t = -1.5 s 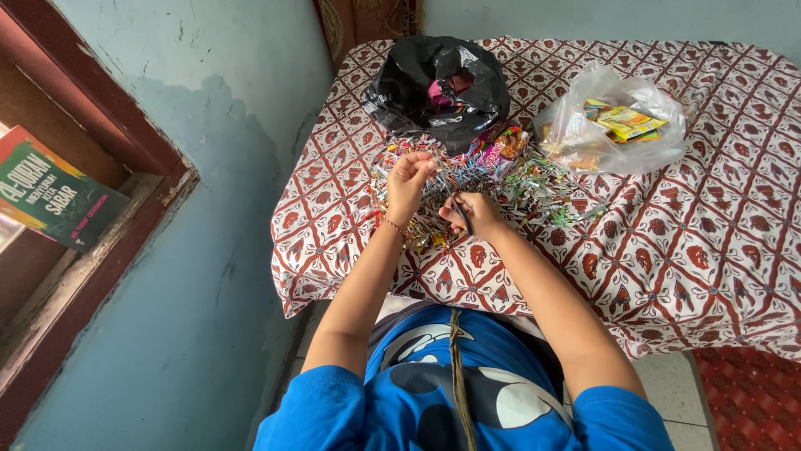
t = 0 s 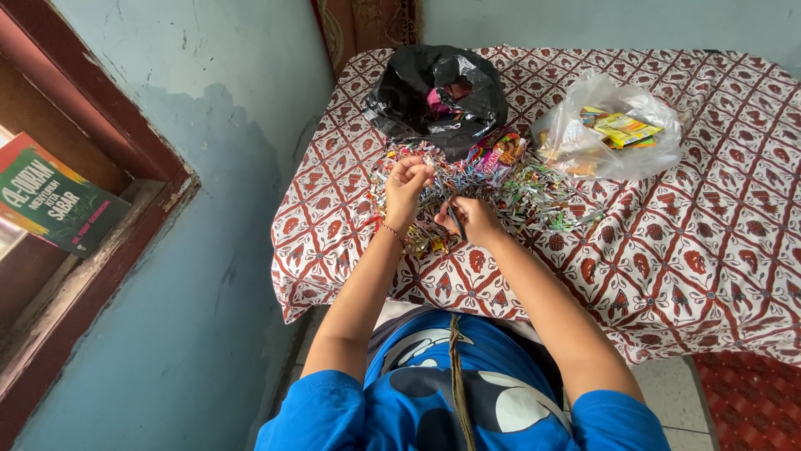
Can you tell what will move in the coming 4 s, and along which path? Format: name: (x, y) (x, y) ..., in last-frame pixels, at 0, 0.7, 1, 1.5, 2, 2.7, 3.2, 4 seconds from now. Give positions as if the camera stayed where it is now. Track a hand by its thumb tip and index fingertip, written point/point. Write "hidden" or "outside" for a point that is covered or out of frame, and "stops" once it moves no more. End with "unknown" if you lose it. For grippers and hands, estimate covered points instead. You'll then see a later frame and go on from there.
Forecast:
black-handled scissors: (451, 205) (450, 205) (451, 205) (450, 205) (466, 186) (481, 178) (480, 178) (446, 205)
small blue and silver wrapper strip: (429, 164) (428, 163) (428, 163) (426, 162) (430, 164) (441, 179) (455, 187) (415, 158)
left hand: (430, 168)/(420, 158) (430, 166)/(421, 158) (429, 166)/(419, 159) (427, 167)/(420, 159) (429, 169)/(422, 156) (438, 178)/(432, 172) (450, 189)/(447, 180) (410, 160)/(408, 160)
right hand: (431, 216)/(438, 215) (431, 215)/(439, 216) (433, 215)/(440, 217) (433, 215)/(443, 218) (441, 203)/(453, 194) (451, 190)/(465, 178) (460, 191)/(467, 180) (443, 213)/(431, 222)

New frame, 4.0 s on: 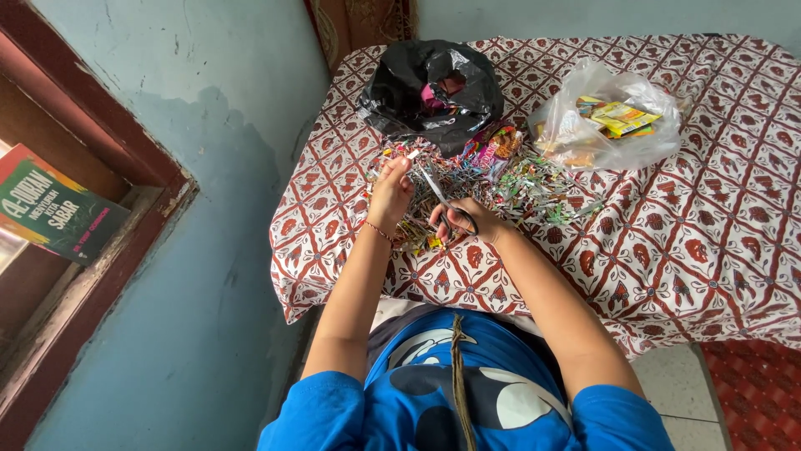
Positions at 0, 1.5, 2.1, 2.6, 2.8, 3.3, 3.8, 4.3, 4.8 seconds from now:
black-handled scissors: (444, 203) (448, 197) (456, 190) (450, 195) stops
small blue and silver wrapper strip: (412, 155) (423, 160) (422, 158) (425, 164) stops
left hand: (406, 158)/(404, 158) (420, 165)/(419, 159) (416, 163)/(414, 157) (423, 166)/(420, 161) stops
right hand: (441, 211)/(430, 220) (443, 203)/(437, 212) (443, 202)/(446, 202) (435, 213)/(440, 196) (436, 207)/(440, 196) (435, 210)/(439, 201) (436, 212)/(444, 208) stops

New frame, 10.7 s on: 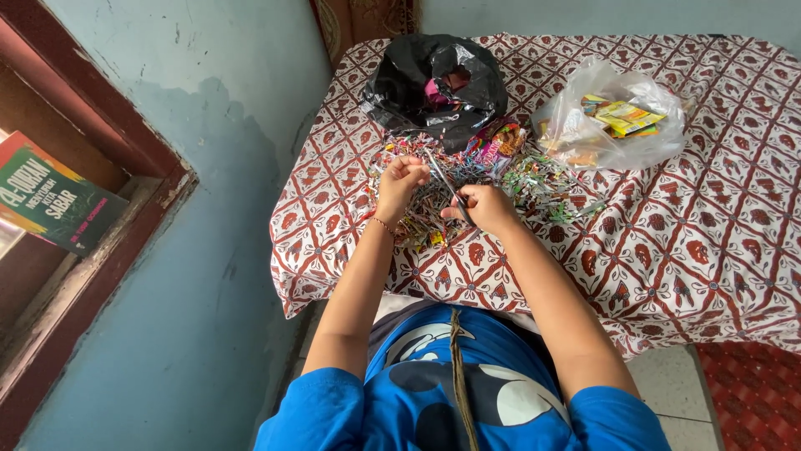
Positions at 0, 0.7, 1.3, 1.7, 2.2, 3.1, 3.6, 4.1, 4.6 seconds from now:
black-handled scissors: (456, 194) (550, 147) (534, 164) (529, 138) (524, 133) (514, 144) (515, 140) (510, 141) (514, 148)
pink instant noodle packet: (499, 143) (499, 143) (499, 143) (499, 143) (497, 143) (455, 130) (446, 129) (442, 143) (446, 163)
left hand: (428, 167)/(418, 161) (418, 166)/(422, 161) (412, 165)/(408, 151) (411, 162)/(410, 150) (416, 160)/(417, 145) (434, 166)/(429, 147) (416, 158)/(414, 147) (406, 155)/(412, 150) (405, 153)/(395, 136)
right hand: (445, 214)/(455, 205) (521, 155)/(538, 155) (523, 178)/(531, 178) (517, 157)/(527, 154) (515, 154)/(521, 154) (474, 152)/(496, 160) (477, 155)/(499, 160) (478, 155)/(496, 160) (487, 161)/(501, 162)

